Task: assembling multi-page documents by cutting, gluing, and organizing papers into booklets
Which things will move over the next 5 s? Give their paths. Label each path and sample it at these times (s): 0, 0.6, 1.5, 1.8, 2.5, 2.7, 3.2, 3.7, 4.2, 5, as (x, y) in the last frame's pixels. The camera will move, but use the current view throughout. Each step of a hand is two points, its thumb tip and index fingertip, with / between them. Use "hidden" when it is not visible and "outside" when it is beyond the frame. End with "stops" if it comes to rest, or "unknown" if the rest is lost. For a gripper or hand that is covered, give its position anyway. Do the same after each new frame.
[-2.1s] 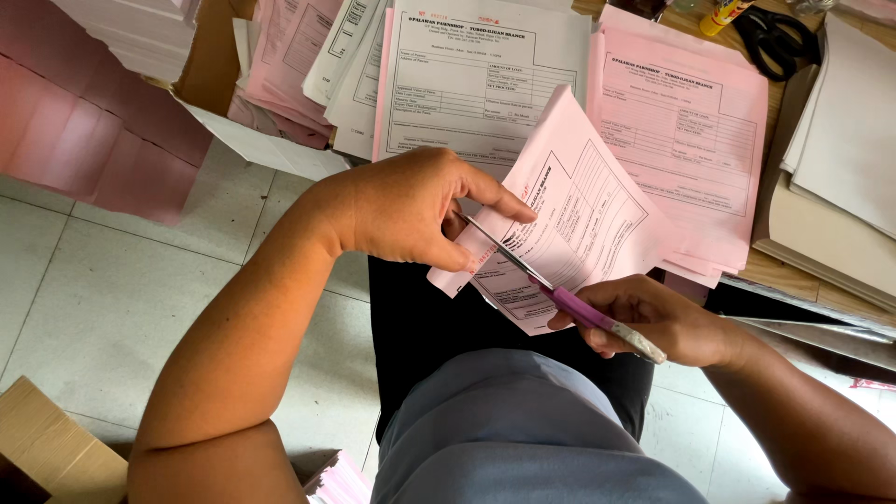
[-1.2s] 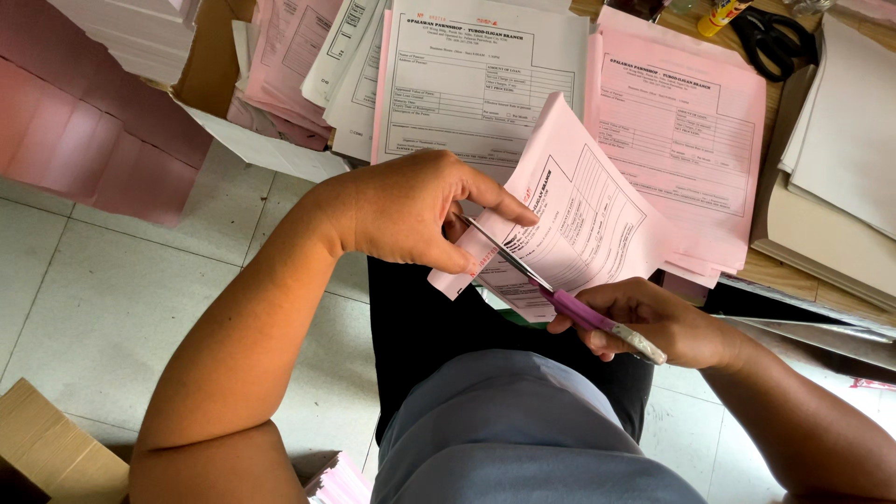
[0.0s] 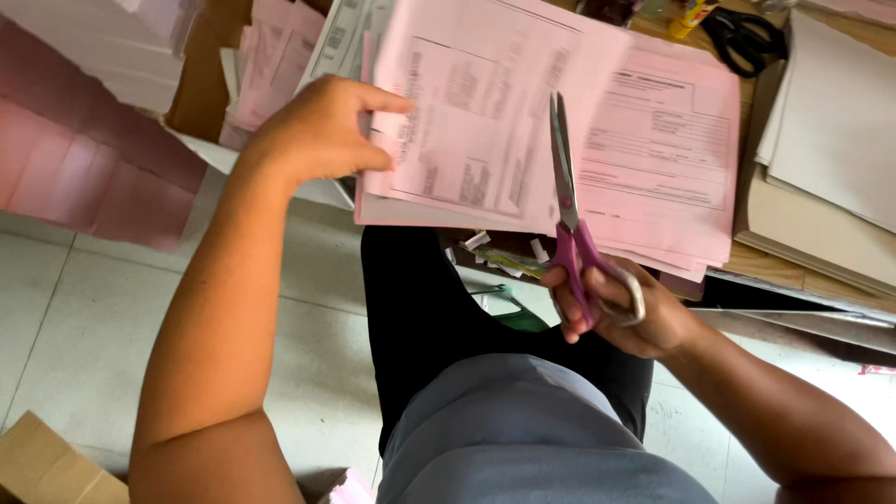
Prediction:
purple-handled scissors: (574, 231) (664, 149) (671, 112) (676, 103) (551, 241) (550, 240) (549, 238) (570, 249) (576, 266) outside
pink form with cut corner: (490, 105) (464, 96) stops
small pink paper strip: (381, 154) (510, 177) (565, 218) (567, 207) (555, 133) (556, 135) (556, 141) (539, 181) (510, 220) hidden
left hand: (385, 165)/(414, 106) (523, 176)/(503, 146) (548, 221)/(550, 215) (549, 208)/(549, 205) (556, 151)/(549, 155) (556, 152)/(552, 156) (552, 154)/(550, 156) (535, 183)/(538, 179) (514, 215)/(513, 212) (441, 114)/(445, 118)
right hand: (589, 272)/(550, 285) (534, 240)/(554, 191) (567, 200)/(584, 162) (565, 190)/(575, 159) (529, 282)/(515, 265) (529, 282)/(513, 266) (525, 279)/(512, 270) (571, 302)/(542, 292) (584, 313)/(564, 304) (876, 182)/(894, 178)

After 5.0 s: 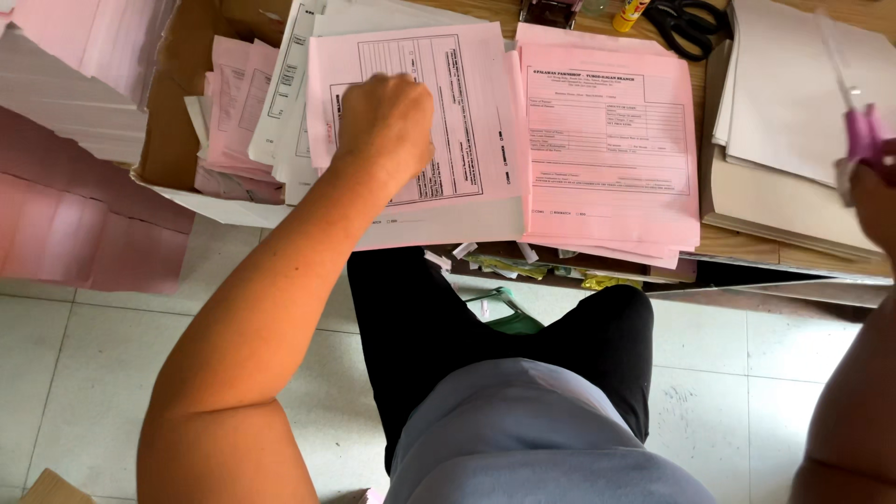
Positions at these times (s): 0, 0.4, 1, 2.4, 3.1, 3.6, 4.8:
purple-handled scissors: (857, 119) (826, 118) (831, 136) stops
yellow glue stick: (630, 14) (630, 14) (621, 9) (505, 60) (417, 106) (412, 110) (415, 97)
left hand: (399, 131)/(403, 135) (419, 135)/(400, 155) (429, 128)/(411, 139) (393, 151)/(409, 128) (399, 161)/(410, 162) (400, 162)/(412, 154) (368, 168)/(380, 131)
right hand: (840, 142)/(857, 136) (812, 117)/(834, 102) outside/(648, 1) (516, 64)/(503, 55) (416, 129)/(432, 115) (412, 135)/(426, 119) (413, 118)/(424, 118)

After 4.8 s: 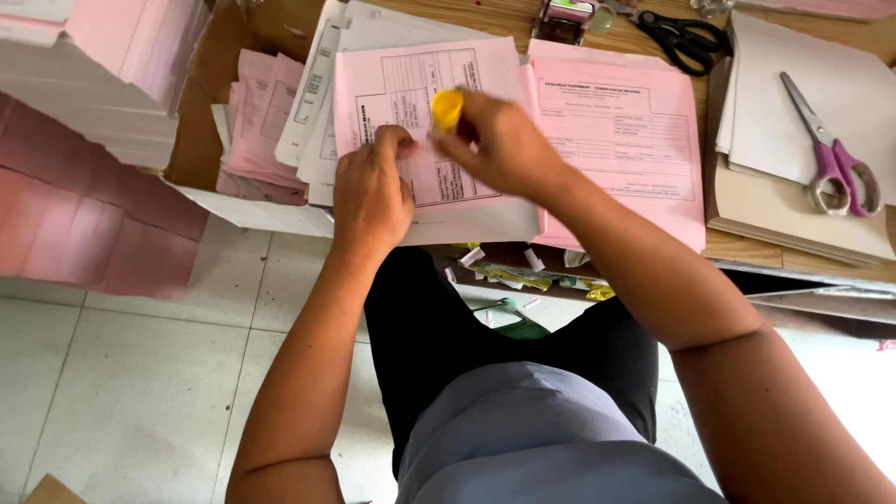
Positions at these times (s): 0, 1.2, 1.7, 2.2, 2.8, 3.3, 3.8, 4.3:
yellow glue stick: (447, 109) (624, 70) (621, 73) (618, 74) (630, 57) (629, 58) (620, 61) (648, 29)
left hand: (393, 177)/(406, 141) (545, 67)/(572, 49) (551, 76)/(574, 58) (570, 103)/(570, 62) (563, 99)/(569, 60) (563, 100)/(568, 60) (567, 89)/(567, 57) (562, 38)/(566, 0)
right hand: (438, 130)/(449, 130) (630, 63)/(641, 49) (627, 67)/(637, 54) (621, 68)/(635, 56) (600, 78)/(640, 32) (600, 90)/(644, 28) (577, 92)/(634, 28) (651, 25)/(657, 19)

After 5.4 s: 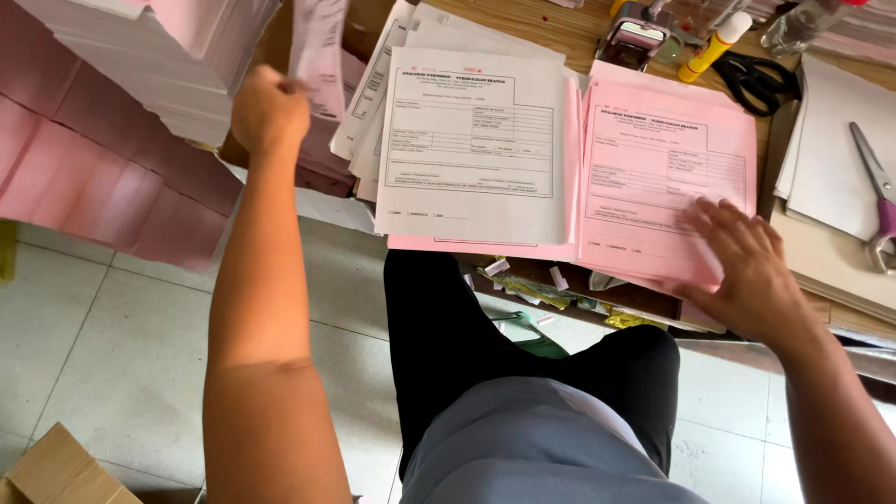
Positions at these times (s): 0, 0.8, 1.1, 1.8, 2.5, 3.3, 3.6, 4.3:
pink form with cut corner: (319, 56) (313, 111) stops
pink printed form: (665, 182) (667, 211) (672, 202) (572, 103) (483, 145) (485, 143) (457, 128) (496, 39)
white printed form: (473, 147) (473, 145) (471, 146) (435, 156) (545, 206) (517, 238) (456, 136) (511, 38)
left hand: (294, 94)/(294, 93) (393, 138)/(375, 150) (409, 168)/(384, 150) (402, 175)/(384, 142) (493, 176)/(479, 147) (492, 167)/(478, 142) (493, 107)/(477, 86) (452, 78)/(435, 46)
right hand: (667, 283)/(687, 207) (721, 286)/(700, 259) (713, 279)/(699, 258) (615, 208)/(592, 193) (583, 186)/(598, 144) (535, 158)/(565, 105) (467, 197)/(470, 167) (567, 105)/(576, 50)

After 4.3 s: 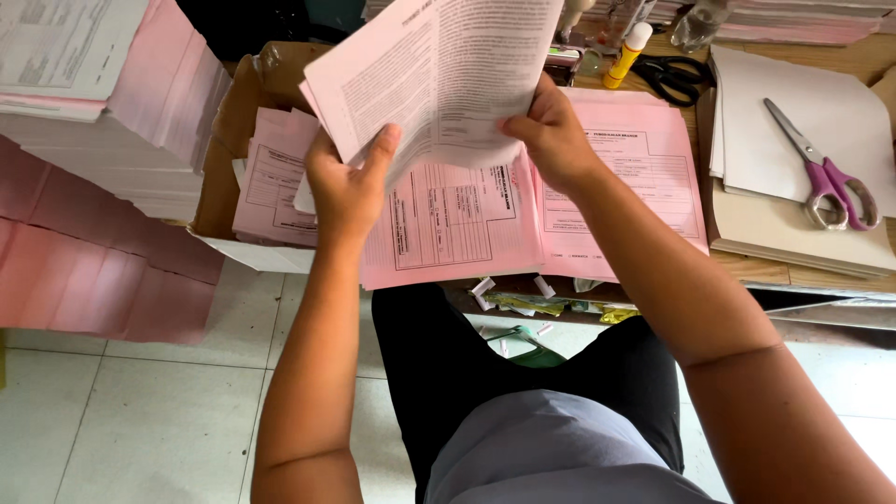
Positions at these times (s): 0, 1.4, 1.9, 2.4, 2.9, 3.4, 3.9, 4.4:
white printed form: (441, 81) hidden outside stops
set of pink forms: (451, 221) (451, 221) (451, 221) (451, 221) (457, 193) (366, 155) (426, 214) (431, 212)
left hand: (389, 128)/(370, 102) (401, 114)/(390, 95) (400, 113)/(391, 99) (462, 149)/(436, 102) (448, 132)/(431, 134) (352, 88)/(332, 100) (429, 174)/(411, 161) (421, 184)/(406, 122)

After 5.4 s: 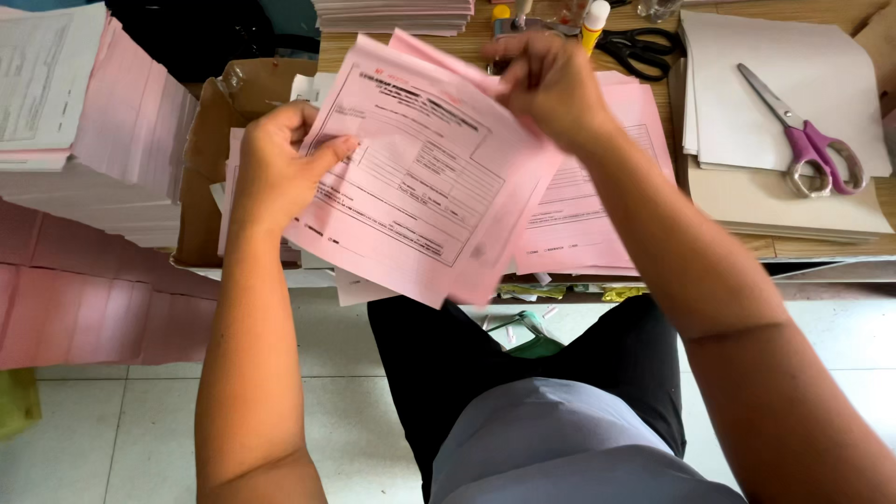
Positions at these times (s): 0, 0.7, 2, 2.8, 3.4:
set of pink forms: (413, 171) (401, 183) (401, 199) stops
metal numbering stamp: (507, 42) (513, 43) (411, 358) (452, 355) (470, 357)
left hand: (355, 142)/(340, 137) (344, 180)/(303, 165) (362, 325)/(431, 312) (421, 298)/(488, 307) (438, 300)/(499, 310)
right hand: (500, 98)/(488, 54) (508, 7)/(520, 20) (812, 9)/(815, 2) (739, 30)/(756, 29) (658, 38)/(659, 24)

